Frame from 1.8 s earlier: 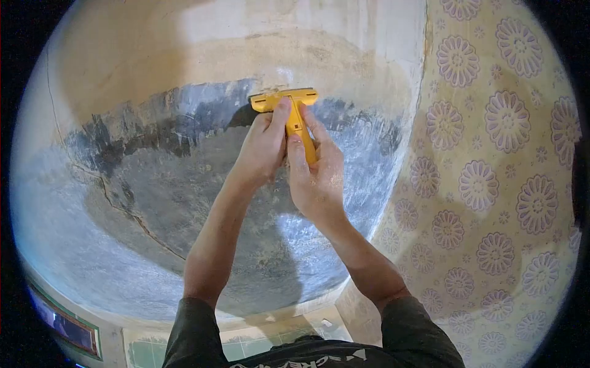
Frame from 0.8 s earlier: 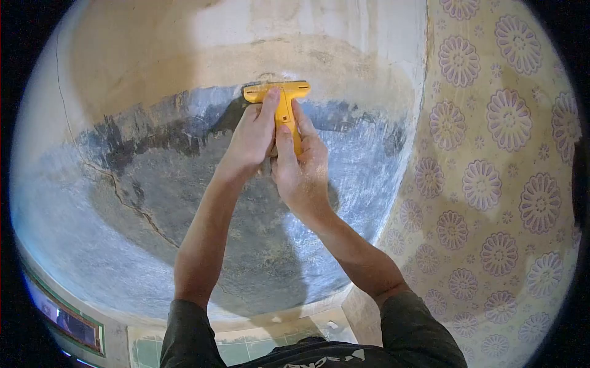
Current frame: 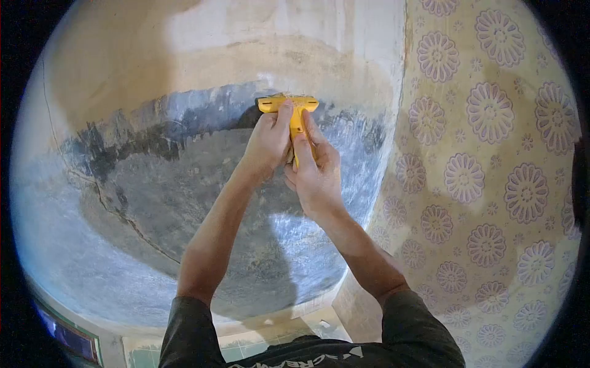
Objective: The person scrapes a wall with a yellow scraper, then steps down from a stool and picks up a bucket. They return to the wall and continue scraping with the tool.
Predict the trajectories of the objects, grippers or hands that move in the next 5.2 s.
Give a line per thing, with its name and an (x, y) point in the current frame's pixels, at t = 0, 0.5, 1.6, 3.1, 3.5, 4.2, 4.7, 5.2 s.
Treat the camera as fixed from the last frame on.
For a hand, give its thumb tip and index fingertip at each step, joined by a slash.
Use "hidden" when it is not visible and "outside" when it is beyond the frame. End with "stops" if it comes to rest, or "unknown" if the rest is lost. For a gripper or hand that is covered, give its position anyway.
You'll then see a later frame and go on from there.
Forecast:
yellow scraper: (295, 114) (296, 109) (305, 101) (322, 121) (327, 109) (332, 113) (337, 105) (311, 298)
left hand: (289, 104)/(303, 121) (287, 97)/(302, 115) (295, 97)/(308, 110) (317, 103)/(329, 116) (320, 96)/(333, 114) (321, 98)/(340, 114) (328, 89)/(343, 113) (314, 297)/(310, 307)
right hand: (300, 138)/(301, 124) (302, 130)/(307, 108) (317, 128)/(312, 116) (333, 137)/(331, 119) (340, 133)/(335, 120) (346, 135)/(336, 124) (350, 126)/(343, 114) (316, 300)/(312, 303)

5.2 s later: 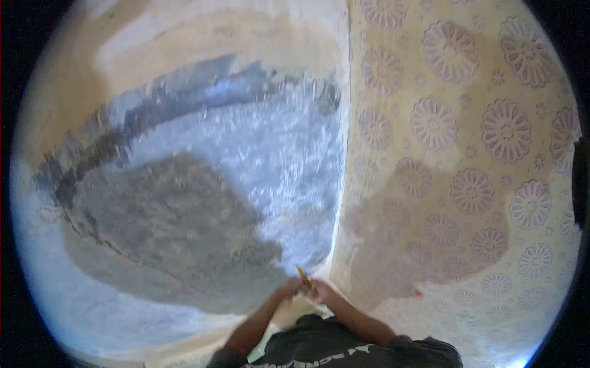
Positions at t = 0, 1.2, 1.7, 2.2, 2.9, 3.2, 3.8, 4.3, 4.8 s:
yellow scraper: (303, 277) (265, 289) (160, 192) (115, 140) (113, 139) (115, 137) (82, 151) (83, 149) (87, 179)
left hand: (306, 275)/(305, 286) (265, 294)/(276, 301) (153, 193)/(170, 208) (102, 128)/(126, 135) (101, 127)/(126, 133) (103, 126)/(127, 132) (73, 144)/(95, 145) (74, 141)/(95, 142) (75, 169)/(94, 171)
right hand: (307, 278)/(304, 282) (270, 301)/(274, 304) (165, 224)/(170, 232) (111, 161)/(114, 176) (111, 161)/(115, 180) (112, 157)/(114, 173) (77, 171)/(80, 188) (77, 171)/(82, 186) (82, 199)/(87, 214)

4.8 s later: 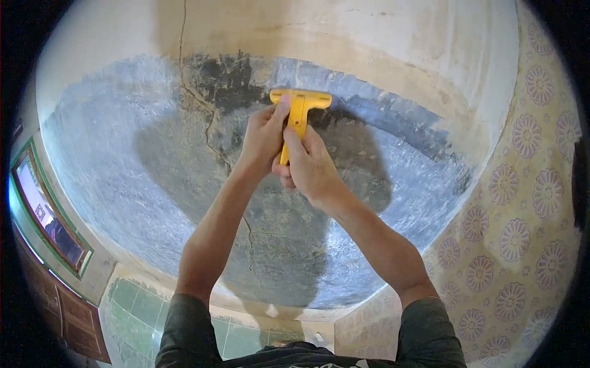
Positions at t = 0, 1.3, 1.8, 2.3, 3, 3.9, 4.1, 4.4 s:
yellow scraper: (298, 111) (259, 88) (293, 79) (322, 104) (355, 96) (322, 82) (313, 78) (340, 100)
left hand: (286, 93)/(295, 110) (249, 77)/(261, 93) (282, 61)/(293, 79) (310, 79)/(319, 99) (345, 83)/(347, 100) (307, 67)/(318, 86) (300, 63)/(311, 82) (325, 79)/(334, 98)
right hand: (289, 124)/(280, 137) (247, 104)/(240, 117) (288, 91)/(277, 106) (316, 115)/(306, 128) (353, 108)/(339, 119) (315, 94)/(304, 106) (306, 88)/(296, 101) (337, 111)/(325, 121)

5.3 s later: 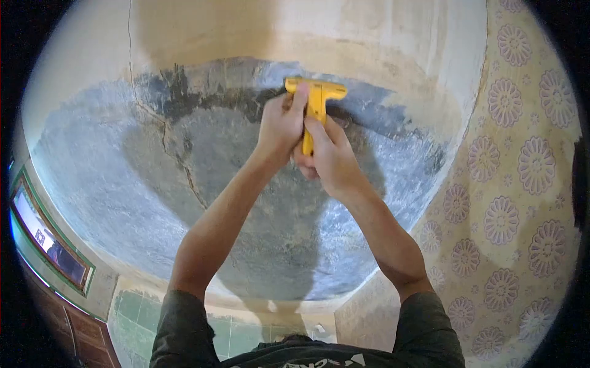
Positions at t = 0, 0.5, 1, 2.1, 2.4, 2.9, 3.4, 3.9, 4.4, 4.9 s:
yellow scraper: (315, 101) (295, 90) (275, 82) (325, 308) (346, 303) (326, 300) (412, 203) (446, 150) (433, 137) (408, 123)
small metal putty knife: hidden hidden hidden (305, 320) (299, 314) (337, 291) (389, 248) (448, 182) (441, 175) (421, 165)
left hand: (302, 78)/(311, 100) (283, 78)/(295, 94) (262, 73)/(275, 91) (305, 301)/(306, 312) (298, 300)/(301, 309) (324, 308)/(324, 320) (417, 209)/(416, 210) (452, 151)/(454, 162) (440, 138)/(445, 148) (413, 121)/(421, 131)
right hand: (312, 112)/(301, 126) (289, 110)/(279, 125) (268, 102)/(258, 117) (328, 306)/(330, 311) (341, 311)/(343, 317) (335, 307)/(331, 309) (419, 220)/(413, 230) (457, 164)/(454, 173) (447, 150)/(447, 161) (423, 134)/(427, 144)

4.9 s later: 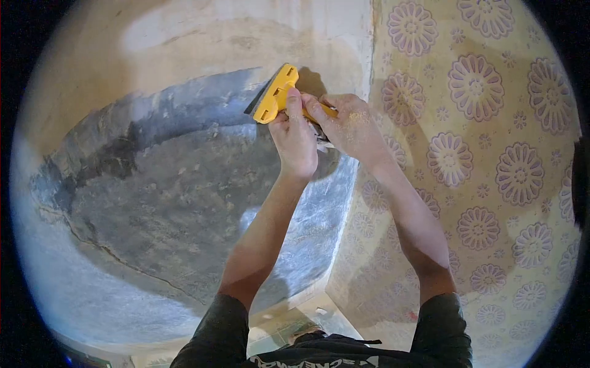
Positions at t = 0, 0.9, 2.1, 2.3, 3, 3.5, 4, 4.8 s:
yellow scraper: (286, 98) (303, 132) (282, 108) (281, 106) (290, 110) (300, 105) (308, 106) (313, 102)
small metal putty knife: (322, 141) (301, 184) (270, 164) (267, 164) (279, 166) (288, 160) (293, 159) hidden
left hand: (290, 92)/(306, 100) (303, 125)/(311, 136) (278, 95)/(290, 110) (275, 95)/(286, 109) (287, 89)/(298, 101) (294, 92)/(305, 106) (302, 95)/(310, 109) (307, 91)/(312, 106)
right hand: (308, 104)/(321, 112) (315, 157)/(304, 166) (293, 121)/(282, 136) (290, 121)/(280, 134) (302, 117)/(294, 130) (311, 118)/(302, 130) (320, 119)/(313, 133) (326, 115)/(317, 129)

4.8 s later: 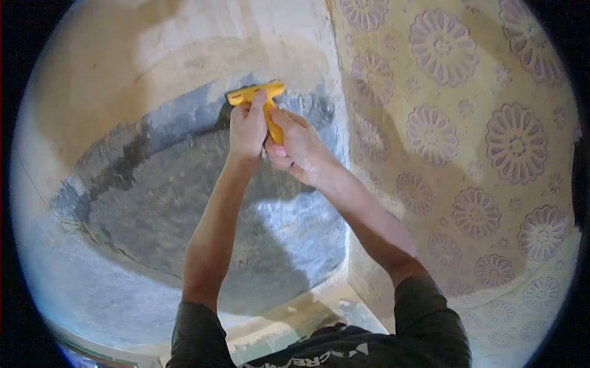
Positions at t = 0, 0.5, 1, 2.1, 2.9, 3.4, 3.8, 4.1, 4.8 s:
yellow scraper: (265, 101) (263, 92) (253, 101) (215, 100) (259, 218) (300, 286) (282, 309) (286, 303) (295, 280)
small metal putty knife: hidden hidden hidden hidden hidden (293, 316) (296, 318) (298, 319) (296, 301)
left hand: (261, 92)/(272, 104) (258, 86)/(268, 94) (251, 91)/(259, 97) (211, 92)/(225, 98) (256, 214)/(258, 208) (284, 299)/(290, 306) (283, 305)/(289, 309) (287, 301)/(294, 302) (290, 291)/(294, 289)
right hand: (275, 112)/(268, 127) (272, 104)/(264, 121) (262, 111)/(252, 124) (220, 114)/(216, 132) (259, 227)/(262, 242) (303, 293)/(306, 303) (289, 316)/(292, 310) (297, 312)/(301, 304) (304, 287)/(305, 295)

